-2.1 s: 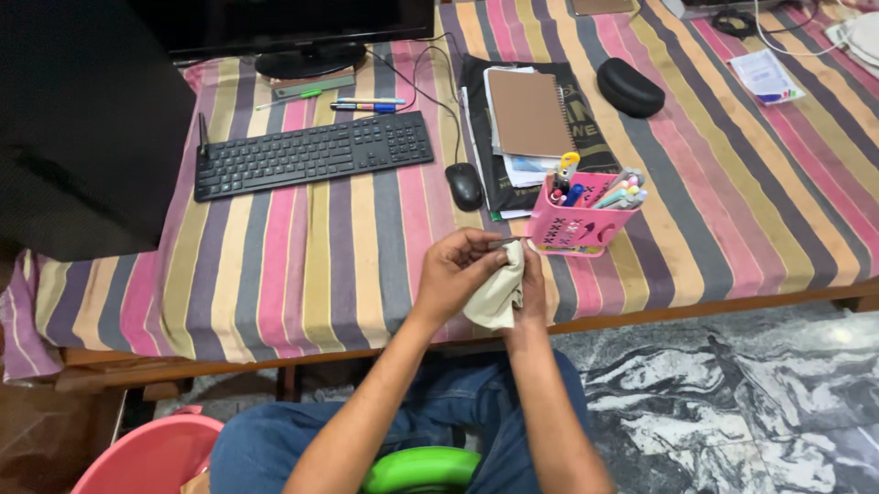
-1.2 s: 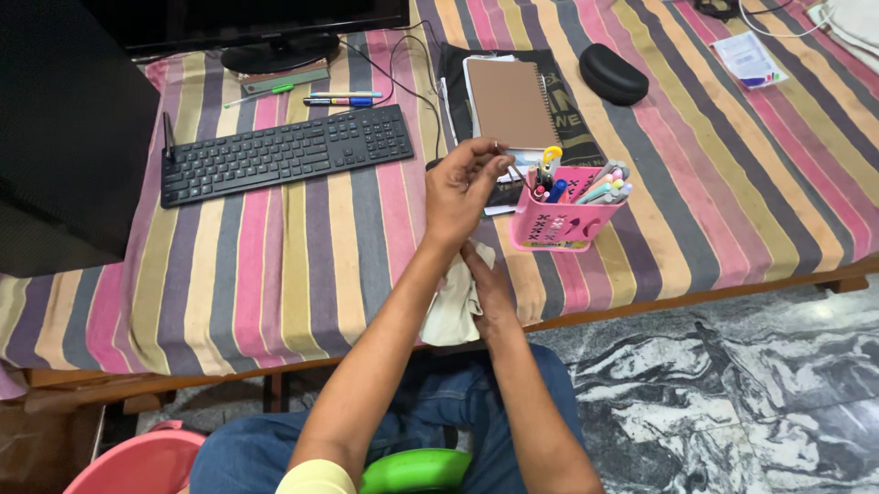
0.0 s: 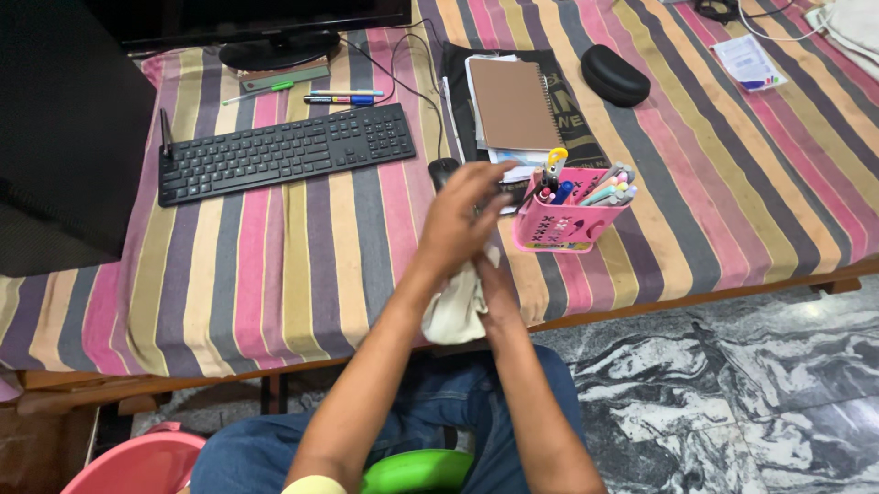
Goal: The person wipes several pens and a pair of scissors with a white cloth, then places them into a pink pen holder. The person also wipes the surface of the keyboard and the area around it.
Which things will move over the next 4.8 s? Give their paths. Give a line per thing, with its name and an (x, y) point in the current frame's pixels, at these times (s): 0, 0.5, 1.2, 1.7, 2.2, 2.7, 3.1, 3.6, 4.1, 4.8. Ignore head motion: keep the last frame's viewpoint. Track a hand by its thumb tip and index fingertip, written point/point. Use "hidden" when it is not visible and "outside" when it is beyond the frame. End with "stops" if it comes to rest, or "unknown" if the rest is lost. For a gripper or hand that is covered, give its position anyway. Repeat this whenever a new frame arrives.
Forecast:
white cloth: (456, 305) (435, 273) (376, 254) (386, 284) (368, 285) (351, 270) (352, 268) (351, 275) (347, 280) (363, 287)
left hand: (502, 203)/(508, 167) (419, 272)/(411, 238) (361, 275)/(366, 242) (378, 279)/(376, 238) (350, 267)/(342, 261) (318, 248)/(321, 225) (337, 305)/(353, 288) (342, 331)/(344, 313) (346, 340)/(343, 324) (347, 342)/(377, 306)
right hand: (477, 252)/(465, 241) (439, 262)/(441, 244) (391, 267)/(392, 262) (402, 269)/(403, 240) (395, 277)/(401, 263) (377, 222)/(351, 210) (396, 317)/(380, 301) (390, 331)/(372, 309) (389, 323)/(382, 304) (373, 253)/(384, 246)

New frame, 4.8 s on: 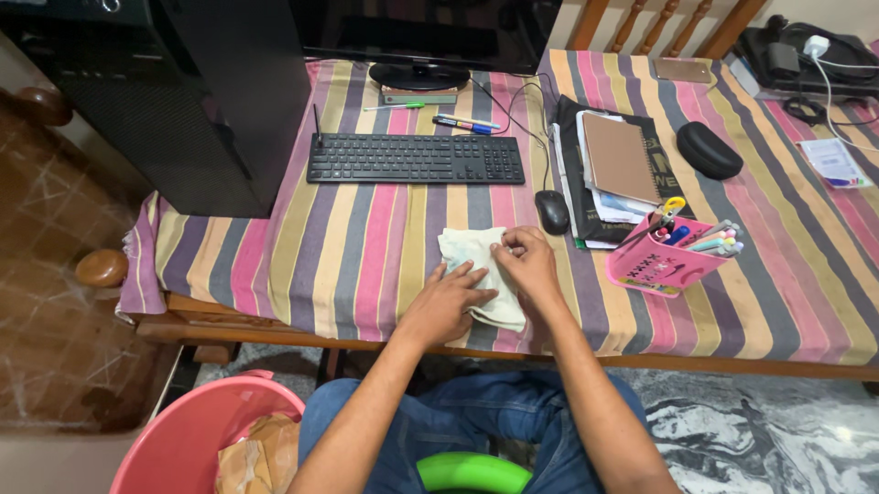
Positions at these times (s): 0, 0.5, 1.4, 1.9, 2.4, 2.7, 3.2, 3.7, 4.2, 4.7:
white cloth: (483, 274) (480, 273) (484, 267) (484, 255) (476, 248) (471, 248) (480, 242) (504, 204) stops
left hand: (463, 318)/(495, 293) (462, 314)/(494, 296) (475, 289)/(483, 279) (467, 268)/(465, 250) (451, 243)/(441, 234) (471, 258)/(457, 232) (466, 233)/(461, 225) (467, 175)/(468, 170) (464, 111)/(471, 103) (450, 112)/(447, 114)
right hand: (496, 248)/(504, 245) (500, 239)/(508, 229) (495, 314)/(491, 282) (506, 262)/(504, 255) (503, 232)/(519, 211) (472, 248)/(471, 220) (481, 243)/(474, 233) (508, 196)/(496, 194) (520, 196)/(510, 196) (518, 191)/(512, 186)

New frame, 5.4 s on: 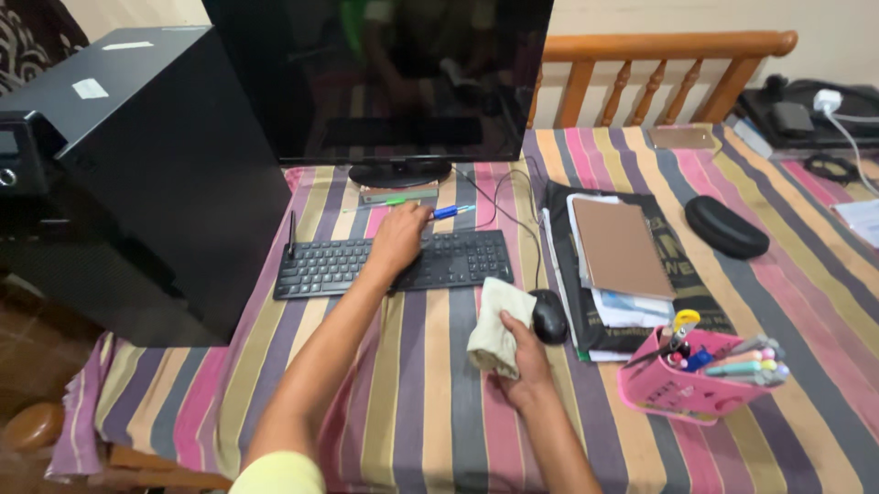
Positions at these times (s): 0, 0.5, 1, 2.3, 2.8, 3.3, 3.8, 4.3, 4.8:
white cloth: (499, 327) (514, 328) (509, 328) (505, 331) (506, 327) (504, 327) (501, 351) (472, 438) (470, 426)
long dark pencil: (291, 232) (291, 232) (291, 232) (291, 232) (291, 232) (357, 267) (460, 321) (484, 358) (458, 423)
black marker with blue cap: (438, 214) (426, 329) (417, 324) stops
cream and light blue pen: (459, 209) (444, 343) stops
clear pen with green cap: (383, 204) (383, 204) (383, 204) (436, 326) (445, 360) stops
left hand: (420, 223)/(428, 214) (419, 354)/(419, 336) (395, 289)/(386, 267) (401, 355)/(398, 350) (310, 268)/(294, 259) (281, 227)/(273, 228) (445, 373)/(455, 355) (447, 438)/(468, 421) (460, 455)/(469, 417)
right hand: (505, 315)/(492, 309) (523, 320)/(507, 319) (518, 319)/(503, 319) (511, 319)/(502, 314) (511, 316)/(497, 317) (508, 314)/(493, 320) (503, 353)/(500, 330) (494, 456)/(455, 420) (490, 449)/(458, 423)

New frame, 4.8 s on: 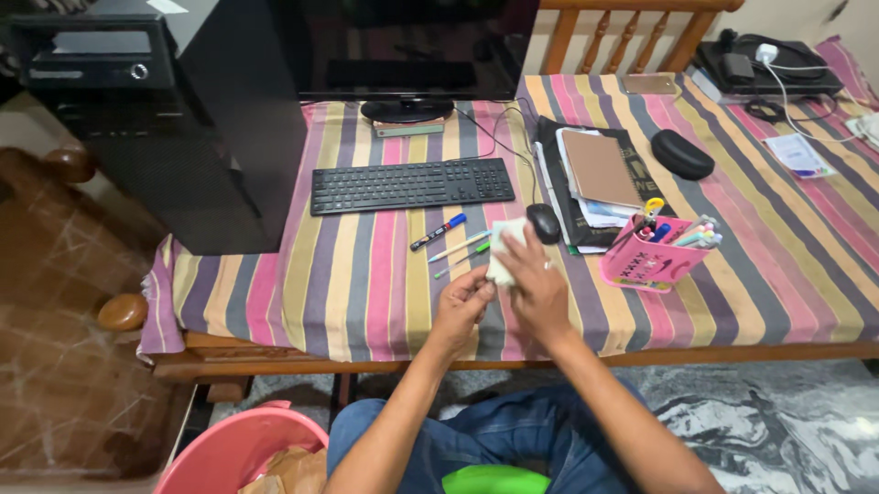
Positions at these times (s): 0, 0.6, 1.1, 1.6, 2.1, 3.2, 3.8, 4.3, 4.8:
white cloth: (507, 251) (514, 249) (512, 243) (496, 270) (500, 272) (531, 243) (471, 310) (472, 284) (523, 353)
long dark pencil: (483, 281) (489, 277) (490, 282) (507, 241) (503, 249) (501, 273) (464, 260) (449, 252) (457, 261)
left hand: (493, 287)/(497, 266) (485, 276)/(495, 261) (483, 272)/(498, 265) (483, 274)/(498, 267) (480, 277)/(494, 267) (481, 280)/(499, 275) (455, 272)/(470, 266) (457, 271)/(475, 252) (463, 268)/(480, 259)
right hand: (519, 270)/(500, 245) (529, 256)/(524, 224) (527, 267)/(513, 233) (509, 288)/(491, 272) (509, 286)/(496, 264) (542, 250)/(530, 219) (487, 336)/(460, 309) (491, 314)/(470, 276) (526, 307)/(516, 328)

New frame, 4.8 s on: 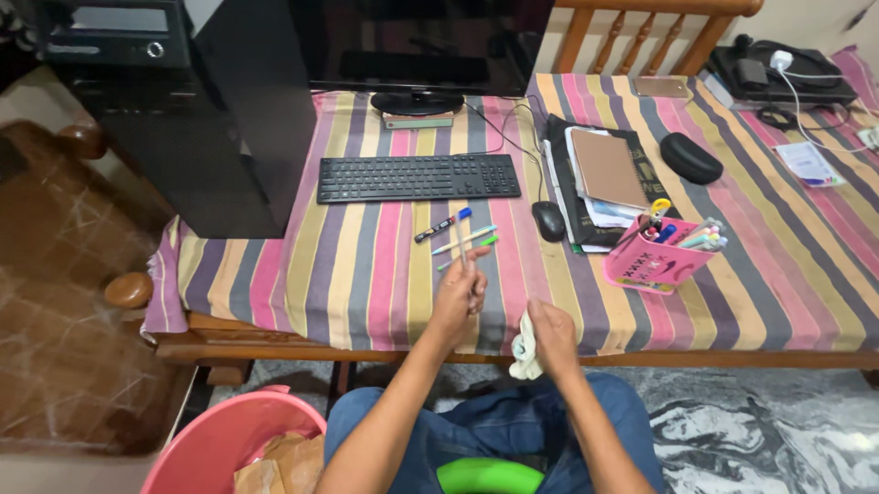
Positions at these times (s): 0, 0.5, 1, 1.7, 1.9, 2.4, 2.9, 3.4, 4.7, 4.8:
white cloth: (526, 349) (595, 349) (682, 345) (764, 245) (749, 244) (735, 240) (732, 241) (725, 243) (526, 287) (535, 277)
long dark pencil: (463, 254) (584, 281) (689, 257) (741, 209) (716, 210) (706, 196) (689, 212) (692, 213) (686, 207) (685, 206)
left hand: (468, 261)/(486, 253) (580, 276)/(588, 271) (695, 280)/(700, 270) (654, 262)/(631, 216) (649, 266)/(631, 216) (639, 272)/(632, 228) (640, 272)/(633, 228) (639, 274)/(635, 228) (513, 255)/(517, 247) (493, 241)/(495, 236)
right hand: (531, 303)/(519, 323) (588, 310)/(587, 302) (696, 308)/(698, 293) (763, 200)/(764, 200) (720, 197)/(726, 194) (696, 198)/(698, 197) (692, 199)/(694, 192) (684, 201)/(701, 199) (534, 274)/(520, 264) (555, 268)/(537, 253)

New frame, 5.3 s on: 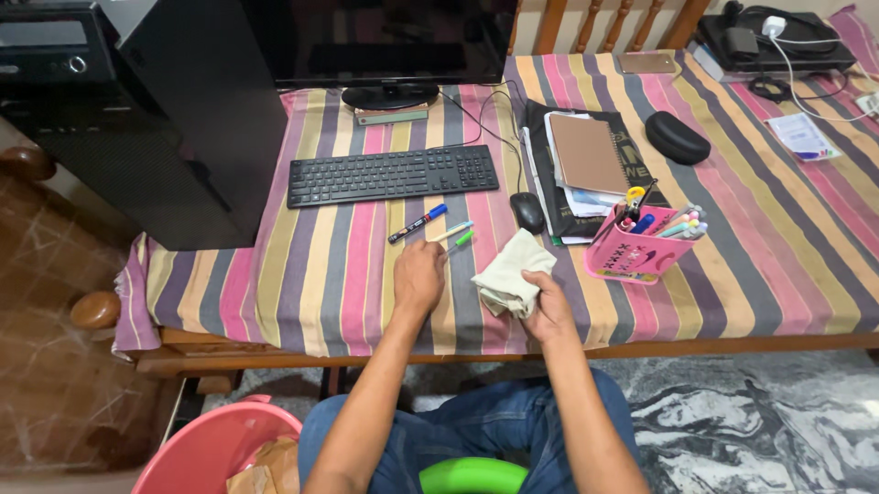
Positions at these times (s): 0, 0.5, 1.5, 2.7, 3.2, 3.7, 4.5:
white cloth: (512, 274) (509, 251) (479, 279) (461, 300) (490, 303) (521, 337) (747, 279)
clear pen with green cap: (455, 244) (487, 253) (493, 245) (468, 248) (455, 263) (462, 254) (742, 239)
left hand: (444, 255)/(441, 256) (473, 264)/(481, 266) (471, 273)/(474, 259) (462, 257)/(476, 253) (447, 249)/(462, 252) (462, 255)/(470, 255) (626, 277)/(613, 255)
right hand: (526, 271)/(517, 255) (524, 271)/(515, 233) (489, 295)/(481, 263) (482, 317)/(457, 284) (508, 299)/(492, 271) (527, 308)/(518, 315) (751, 243)/(775, 223)

